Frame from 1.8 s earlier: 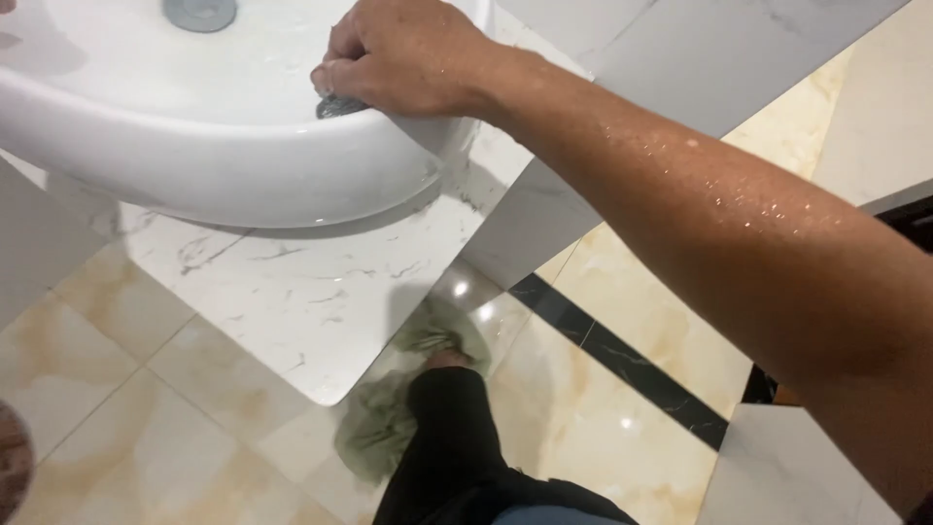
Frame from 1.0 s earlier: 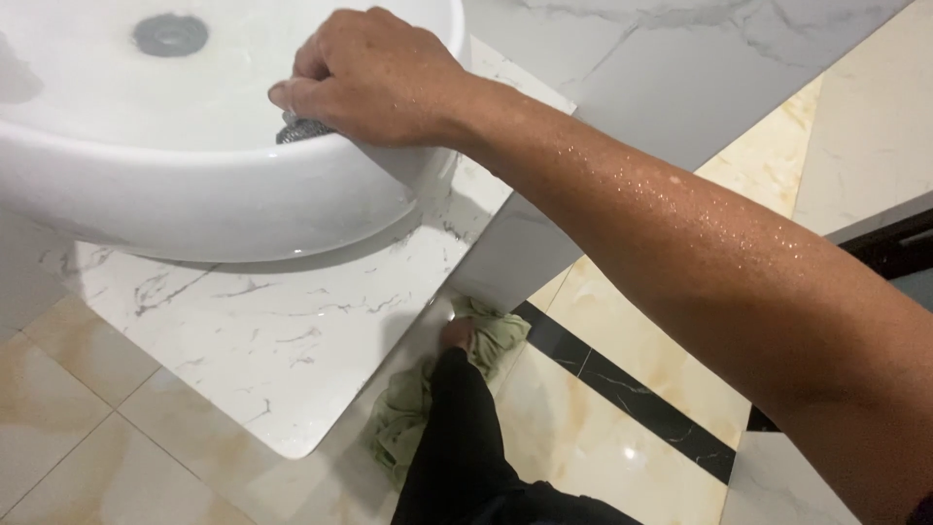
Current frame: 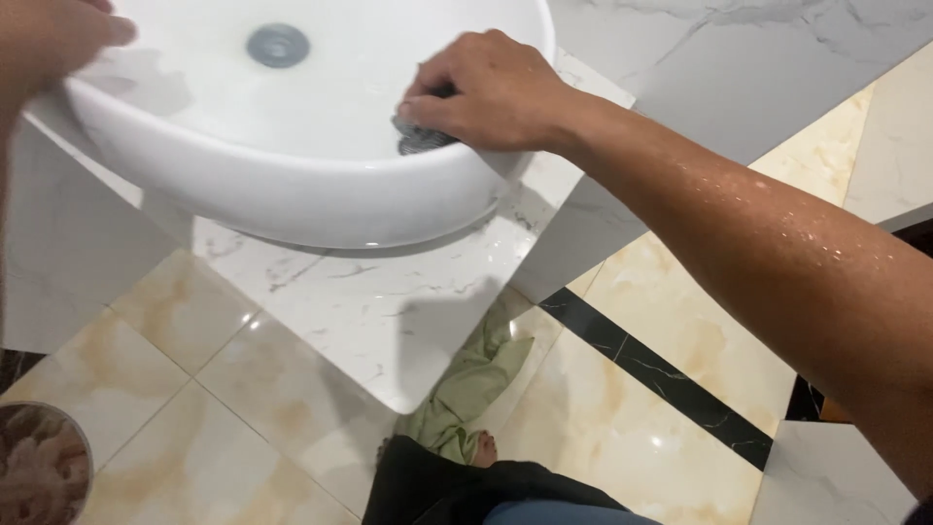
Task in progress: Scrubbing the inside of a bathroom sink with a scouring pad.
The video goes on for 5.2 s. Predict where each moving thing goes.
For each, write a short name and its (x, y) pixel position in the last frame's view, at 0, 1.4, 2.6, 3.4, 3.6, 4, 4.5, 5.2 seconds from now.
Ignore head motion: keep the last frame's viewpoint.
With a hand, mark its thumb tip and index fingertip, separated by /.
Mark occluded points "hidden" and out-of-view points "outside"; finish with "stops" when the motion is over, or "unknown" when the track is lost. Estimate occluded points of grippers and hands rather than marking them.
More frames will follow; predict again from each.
gray mesh scouring pad: (423, 131) (451, 131) (464, 122) (380, 87) (380, 87) (380, 87) (217, 59) (343, 52)
right hand: (409, 112)/(413, 108) (432, 107)/(435, 98) (458, 116)/(467, 101) (475, 307)/(485, 293) (385, 380)/(400, 362) (322, 394)/(335, 371) (224, 114)/(234, 70) (330, 79)/(322, 40)

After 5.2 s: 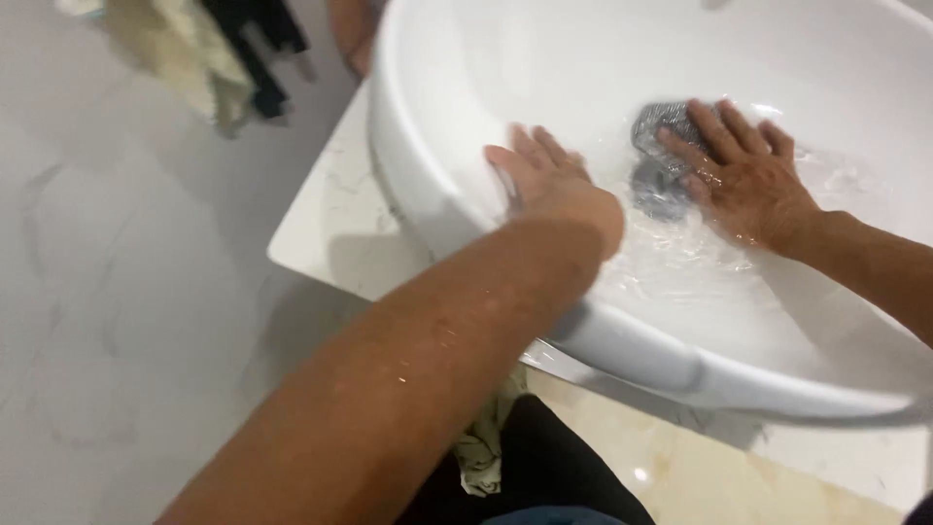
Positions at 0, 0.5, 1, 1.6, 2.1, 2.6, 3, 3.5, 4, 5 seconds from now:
gray mesh scouring pad: (674, 134) (658, 244) (647, 94) (859, 214) (728, 318) (556, 114) (662, 59) (762, 235) (636, 122) (620, 253)
left hand: (572, 227)/(574, 156) (589, 174)/(609, 118) (601, 138)/(601, 55) (610, 178)/(613, 90) (635, 273)/(618, 252) (571, 193)/(539, 127) (559, 224)/(551, 146) (563, 251)/(543, 171) (576, 250)/(551, 164) (553, 241)/(537, 172)
right hand: (681, 183)/(663, 130) (622, 262)/(609, 198) (604, 173)/(586, 119) (823, 271)/(793, 216) (701, 284)/(689, 216) (522, 214)/(519, 124) (632, 136)/(612, 80) (712, 304)/(686, 229) (598, 196)/(587, 134) (639, 299)/(608, 241)

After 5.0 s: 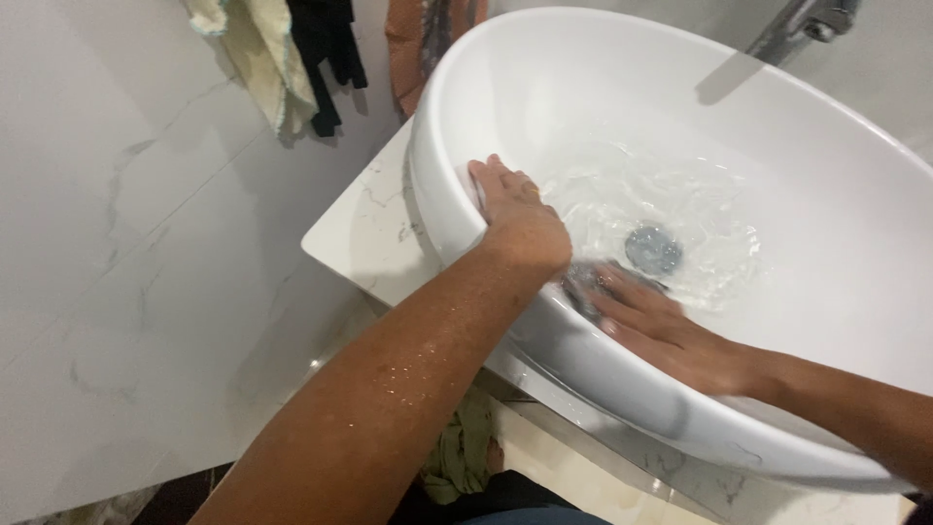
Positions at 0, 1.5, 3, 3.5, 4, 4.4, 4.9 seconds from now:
gray mesh scouring pad: (601, 289) hidden (681, 317) (630, 202) (699, 303) (649, 253) (759, 209)
left hand: (541, 272)/(531, 214) (538, 250)/(538, 204) (545, 275)/(548, 218) (532, 274)/(542, 217) (571, 297)/(562, 225) (687, 349)/(716, 326) (726, 287)/(781, 265)

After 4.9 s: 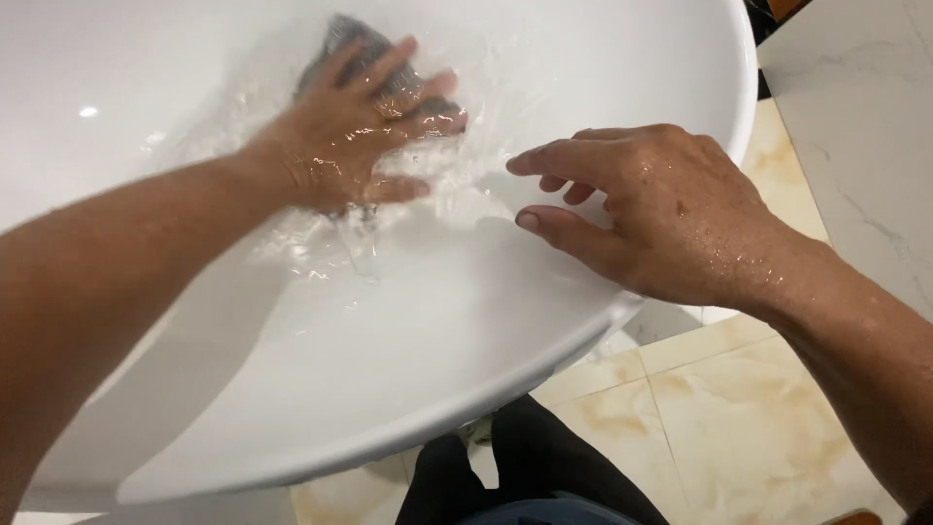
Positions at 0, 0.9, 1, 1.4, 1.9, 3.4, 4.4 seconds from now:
gray mesh scouring pad: (372, 76) outside outside (334, 364) (541, 147) (318, 336) (115, 177)
left hand: (422, 187)/(455, 111) (149, 336)/(108, 230) (174, 380)/(128, 274) (454, 392)/(443, 328) (613, 242)/(634, 157) (416, 379)/(391, 363) (174, 305)/(53, 228)
right hand: (534, 226)/(529, 175) (530, 265)/(531, 226) (529, 268)/(528, 231) (528, 275)/(529, 239) (563, 189)/(560, 192) (502, 283)/(497, 253) (179, 218)/(88, 203)

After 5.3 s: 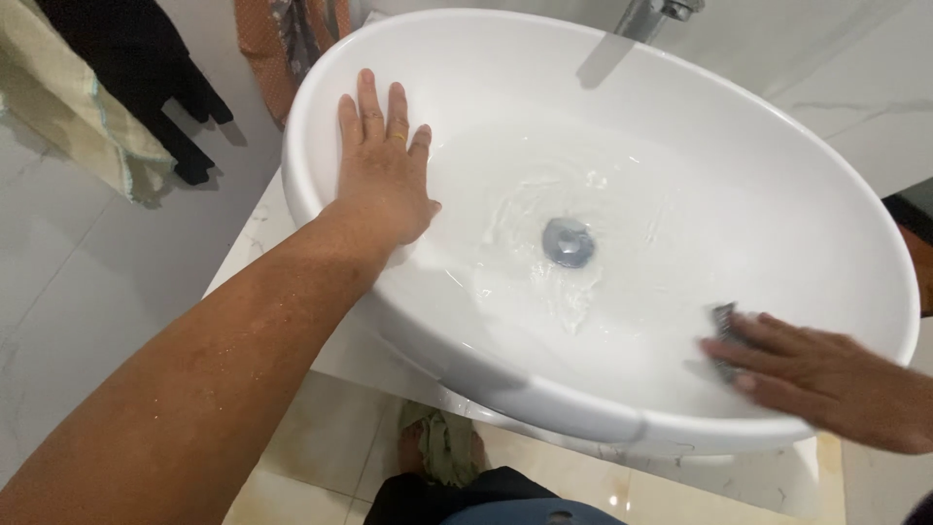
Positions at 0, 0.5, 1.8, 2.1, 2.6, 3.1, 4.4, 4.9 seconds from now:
gray mesh scouring pad: (738, 344) (494, 231) (538, 208) (603, 221) (490, 293) (502, 126) (418, 286) (492, 107)
left hand: (432, 204)/(421, 124) (455, 235)/(441, 150) (507, 214)/(519, 159) (522, 235)/(521, 167) (501, 196)/(507, 172) (509, 167)/(480, 96) (412, 188)/(388, 156) (415, 189)/(386, 153)
right hand: (775, 400)/(708, 367) (486, 279)/(464, 236) (522, 255)/(507, 220) (583, 267)/(566, 217) (493, 319)/(472, 278) (502, 178)/(464, 139) (429, 302)/(414, 292) (504, 155)/(464, 125)

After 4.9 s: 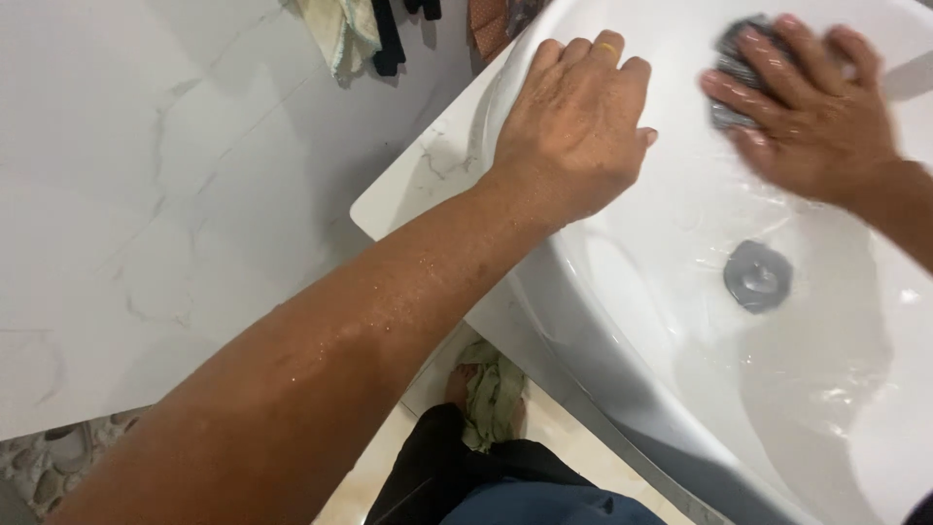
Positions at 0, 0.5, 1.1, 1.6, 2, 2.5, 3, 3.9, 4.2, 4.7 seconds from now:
gray mesh scouring pad: (755, 73) outside (628, 247) (748, 155) (857, 302) (709, 297) (695, 98) outside (689, 378) (709, 117)
left hand: (650, 134)/(632, 80) (633, 151)/(607, 116) (593, 203)/(602, 100) (598, 204)/(609, 100) (597, 204)/(608, 102) (594, 182)/(601, 105) (581, 169)/(612, 89) (608, 197)/(615, 101) (591, 188)/(599, 100) (582, 168)/(622, 87)
right hand: (735, 136)/(707, 83) outside (636, 305)/(604, 245) (727, 218)/(708, 162) (826, 357)/(814, 296) (703, 357)/(673, 292) (679, 163)/(663, 104) (905, 488)/(917, 432) (743, 400)/(741, 337) (679, 182)/(668, 126)

